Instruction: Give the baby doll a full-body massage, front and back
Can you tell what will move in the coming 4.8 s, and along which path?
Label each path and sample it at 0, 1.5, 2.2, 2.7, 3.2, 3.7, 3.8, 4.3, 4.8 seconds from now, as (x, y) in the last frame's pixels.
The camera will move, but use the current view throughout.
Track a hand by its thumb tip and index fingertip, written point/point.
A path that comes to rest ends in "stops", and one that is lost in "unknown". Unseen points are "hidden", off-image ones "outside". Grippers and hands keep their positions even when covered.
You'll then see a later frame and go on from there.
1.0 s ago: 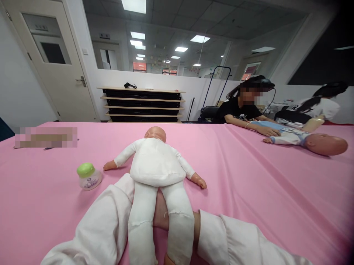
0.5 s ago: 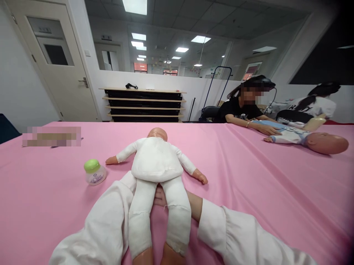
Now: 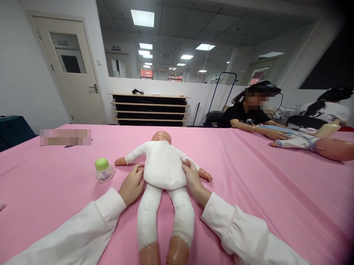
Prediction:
baby doll with white cloth body: (164, 171) (158, 164) stops
small clear jar with green lid: (103, 170) (115, 170) (105, 167) stops
left hand: (139, 177)/(147, 171) (122, 169)/(120, 156) (154, 188)/(161, 171) (162, 156)/(164, 140) (151, 155)/(153, 147) (147, 153)/(146, 142) (150, 154)/(152, 146) (139, 152)/(139, 147) (141, 154)/(142, 148)
right hand: (182, 164)/(183, 155) (144, 162)/(132, 165) (153, 151)/(135, 158) (162, 149)/(157, 136) (165, 155)/(162, 148) (168, 153)/(164, 146) (167, 154)/(163, 147) (181, 151)/(183, 149) (177, 152)/(179, 153)

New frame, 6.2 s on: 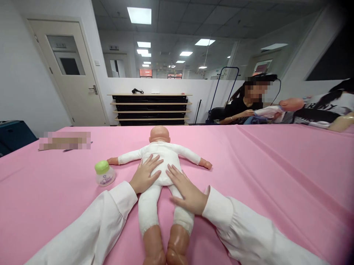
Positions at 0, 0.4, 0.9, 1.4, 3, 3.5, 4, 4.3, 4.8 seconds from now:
left hand: (160, 171)/(163, 161) (159, 170)/(162, 159) (159, 203)/(170, 193) (161, 231)/(173, 227) (171, 175)/(175, 160) (167, 169)/(167, 156) (168, 173)/(162, 156) (166, 174)/(165, 159) (162, 167)/(164, 160)
right hand: (168, 196)/(164, 172) (180, 230)/(166, 226) (179, 227)/(167, 221) (182, 224)/(170, 221) (154, 179)/(149, 161) (159, 181)/(164, 154) (162, 187)/(166, 156) (162, 181)/(166, 158) (166, 171)/(166, 159)

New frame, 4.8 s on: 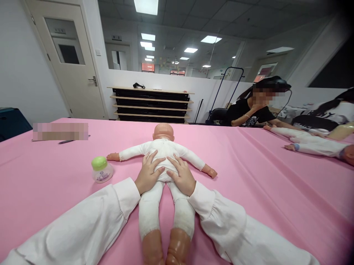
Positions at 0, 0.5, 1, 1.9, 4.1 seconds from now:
left hand: (163, 166)/(165, 159) (155, 159)/(157, 153) (161, 165)/(164, 156) (151, 153)/(153, 146) unknown
right hand: (167, 170)/(167, 157) (178, 161)/(175, 155) (167, 169)/(163, 159) (176, 155)/(175, 146) (182, 165)/(173, 156)

